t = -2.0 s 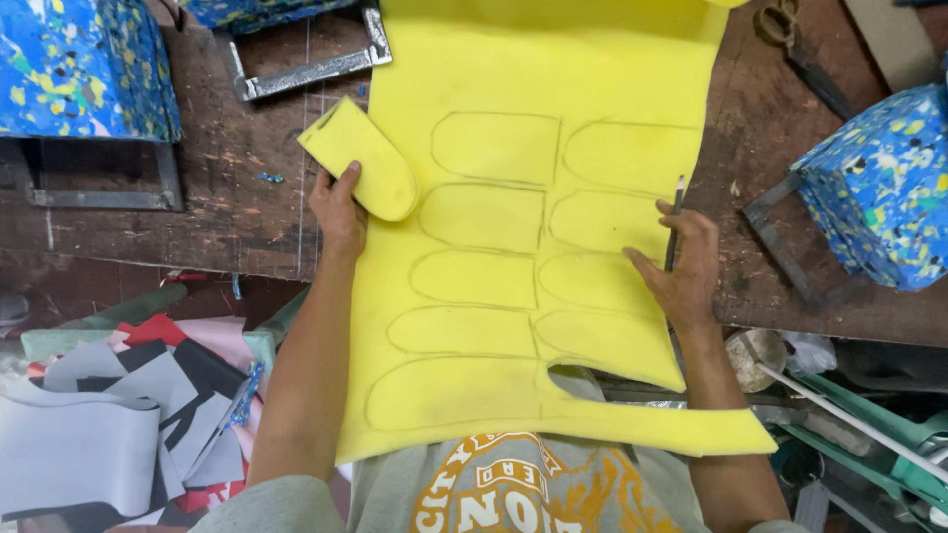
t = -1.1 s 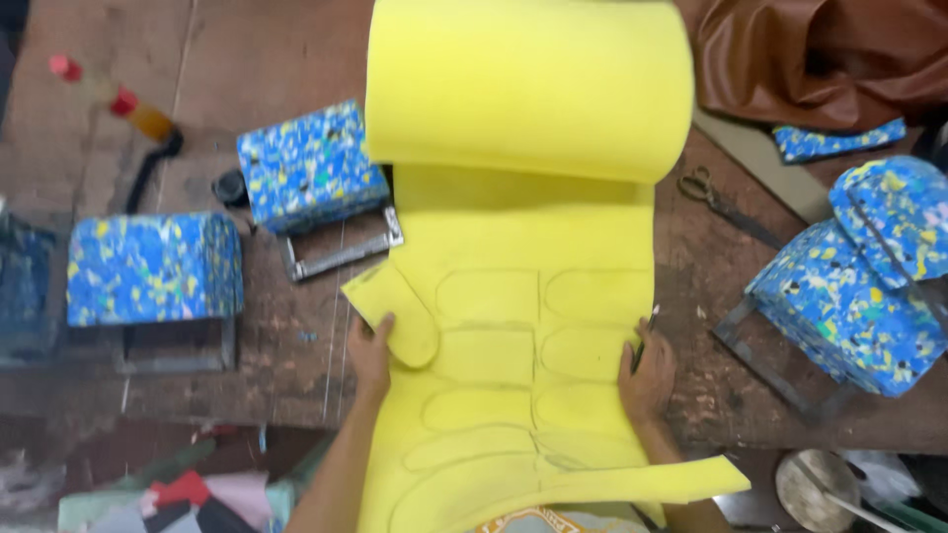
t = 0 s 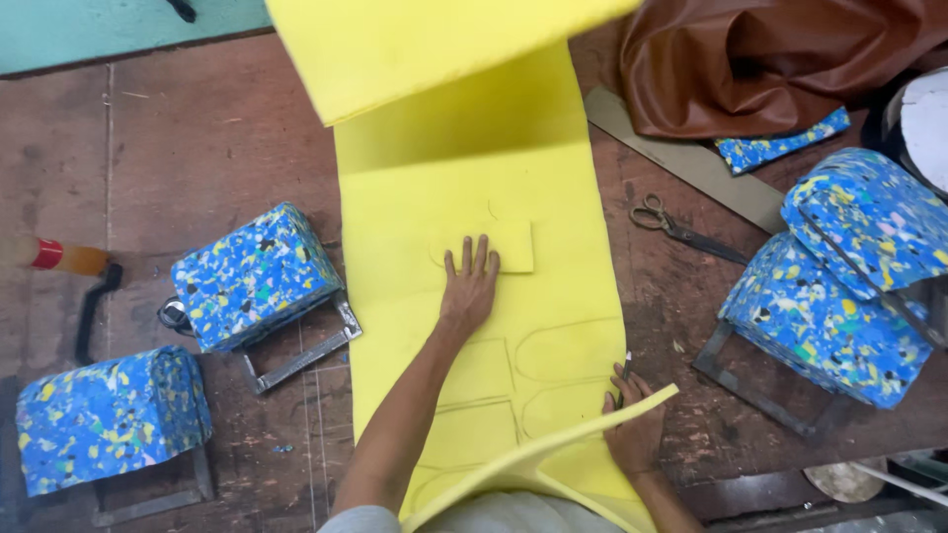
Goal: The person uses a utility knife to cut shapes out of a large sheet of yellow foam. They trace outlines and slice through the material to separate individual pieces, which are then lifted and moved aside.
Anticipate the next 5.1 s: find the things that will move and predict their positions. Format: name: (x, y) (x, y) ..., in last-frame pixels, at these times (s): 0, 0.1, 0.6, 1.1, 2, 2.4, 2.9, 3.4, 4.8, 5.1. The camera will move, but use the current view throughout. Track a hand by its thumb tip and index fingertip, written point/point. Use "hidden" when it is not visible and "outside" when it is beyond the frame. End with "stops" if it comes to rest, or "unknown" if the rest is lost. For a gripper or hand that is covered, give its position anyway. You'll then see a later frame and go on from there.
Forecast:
large yellow foam sheet: (477, 252) (478, 260) (470, 274) stops
small rounded yellow foam template: (486, 247) (487, 245) (535, 275) (548, 289) (555, 300) stops
short dark pencil: (624, 381) (624, 382) (655, 379) (626, 270) (646, 297) (644, 300) (646, 300) (644, 302) (641, 303) (626, 299)
left hand: (484, 280)/(494, 248) (488, 270)/(495, 250) (523, 296)/(518, 272) (496, 296)/(488, 288) (508, 304)/(500, 295) (509, 303)/(502, 296) (511, 307)/(504, 294) (509, 311)/(505, 291) (550, 329)/(564, 292) (555, 328)/(566, 291)
right hand: (607, 397)/(616, 379) (608, 401)/(617, 379) (627, 384)/(646, 365) (589, 280)/(615, 260) (607, 303)/(639, 291) (608, 305)/(635, 295) (609, 307)/(638, 295) (608, 308)/(635, 294) (606, 315)/(631, 299) (609, 295)/(614, 282)

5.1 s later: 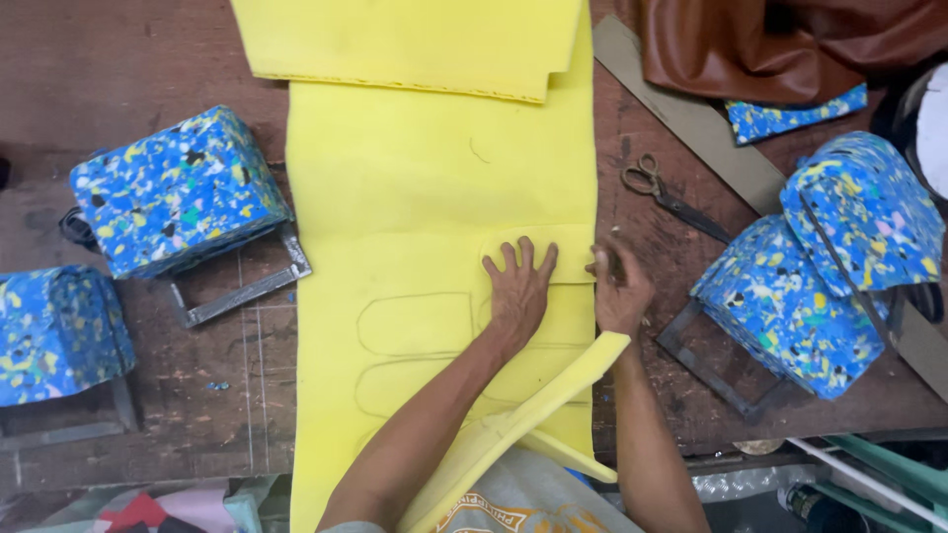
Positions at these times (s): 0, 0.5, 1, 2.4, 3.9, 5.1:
small rounded yellow foam template: (538, 255) (536, 256) (539, 260) (538, 250) (536, 249) (551, 231)
short dark pencil: (615, 259) (523, 219) (533, 225) (510, 220) (497, 232) (563, 269)
left hand: (534, 283)/(550, 244) (537, 282)/(547, 254) (540, 286)/(548, 257) (546, 274)/(542, 243) (543, 277)/(541, 245) (533, 240)/(550, 237)
right hand: (598, 254)/(604, 240) (515, 224)/(517, 216) (528, 228)/(530, 224) (498, 226)/(502, 219) (486, 239)/(491, 234) (563, 269)/(569, 264)

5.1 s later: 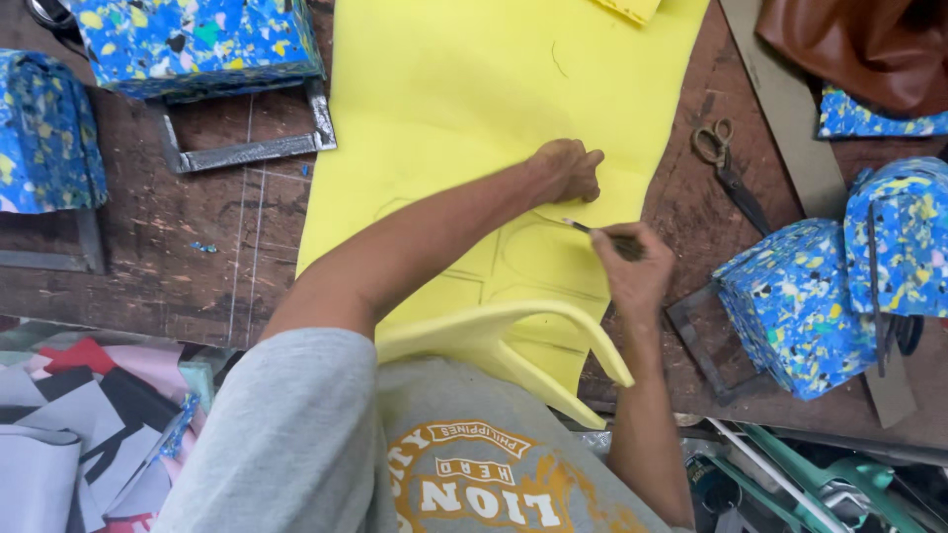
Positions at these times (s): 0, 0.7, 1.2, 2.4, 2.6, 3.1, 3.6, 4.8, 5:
small rounded yellow foam template: (588, 192) (587, 206) (588, 209) (580, 213) (582, 214) (579, 216) (574, 214) (579, 210) (586, 209)
short dark pencil: (598, 234) (554, 237) (570, 249) (574, 256) (564, 254) (644, 272) (621, 270) (677, 258) (651, 232)
left hand: (567, 196)/(584, 198) (569, 199)/(583, 212) (561, 203)/(566, 209) (573, 222)/(599, 237) (567, 227)/(594, 239) (566, 222)/(594, 238) (560, 223)/(590, 235) (541, 218)/(527, 172) (549, 210)/(541, 185)
right hand: (598, 233)/(606, 230) (541, 232)/(550, 232) (559, 243)/(570, 244) (562, 250)/(569, 249) (554, 249)/(562, 251) (641, 265)/(652, 272) (614, 263)/(622, 263) (667, 244)/(657, 260) (628, 223)/(641, 227)

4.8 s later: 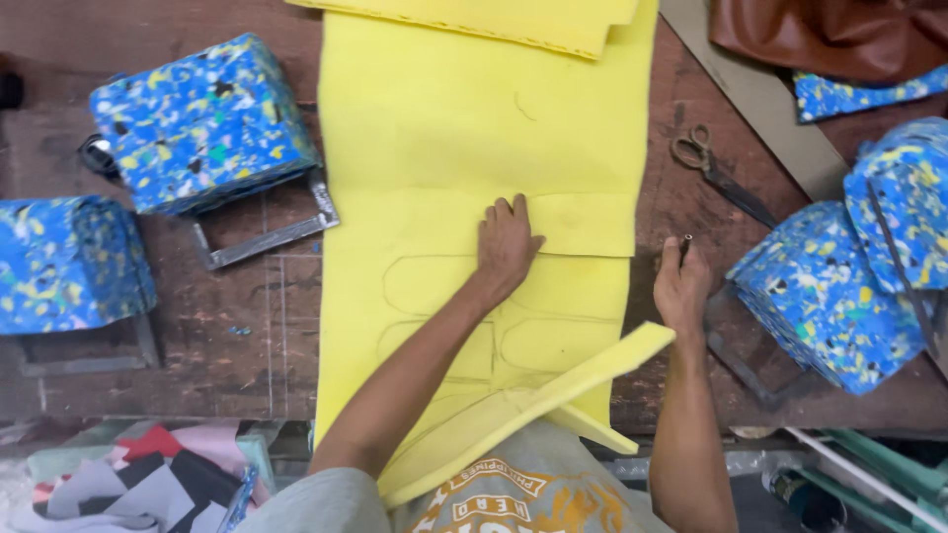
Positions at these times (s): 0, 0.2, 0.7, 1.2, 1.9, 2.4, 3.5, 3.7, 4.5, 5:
small rounded yellow foam template: (575, 225) (581, 223) (451, 207) (453, 209) (452, 214) (453, 212) (455, 215) (454, 214) (454, 212) (461, 211)
short dark pencil: (684, 252) (651, 231) (527, 203) (532, 203) (530, 203) (565, 196) (531, 199) (534, 234) (536, 221) (448, 167)
left hand: (540, 240)/(518, 200) (545, 231)/(533, 209) (408, 210)/(384, 198) (402, 214)/(386, 202) (443, 219)/(434, 192) (467, 223)/(475, 185) (458, 233)/(481, 189) (457, 233)/(479, 187) (457, 232)/(475, 185) (478, 219)/(456, 186)
right hand: (670, 240)/(665, 257) (626, 227)/(641, 229) (507, 208)/(516, 207) (508, 210)/(519, 206) (506, 212)/(516, 210) (560, 177)/(551, 190) (520, 197)/(522, 189) (524, 239)/(524, 227) (527, 225)/(528, 213) (440, 174)/(439, 163)

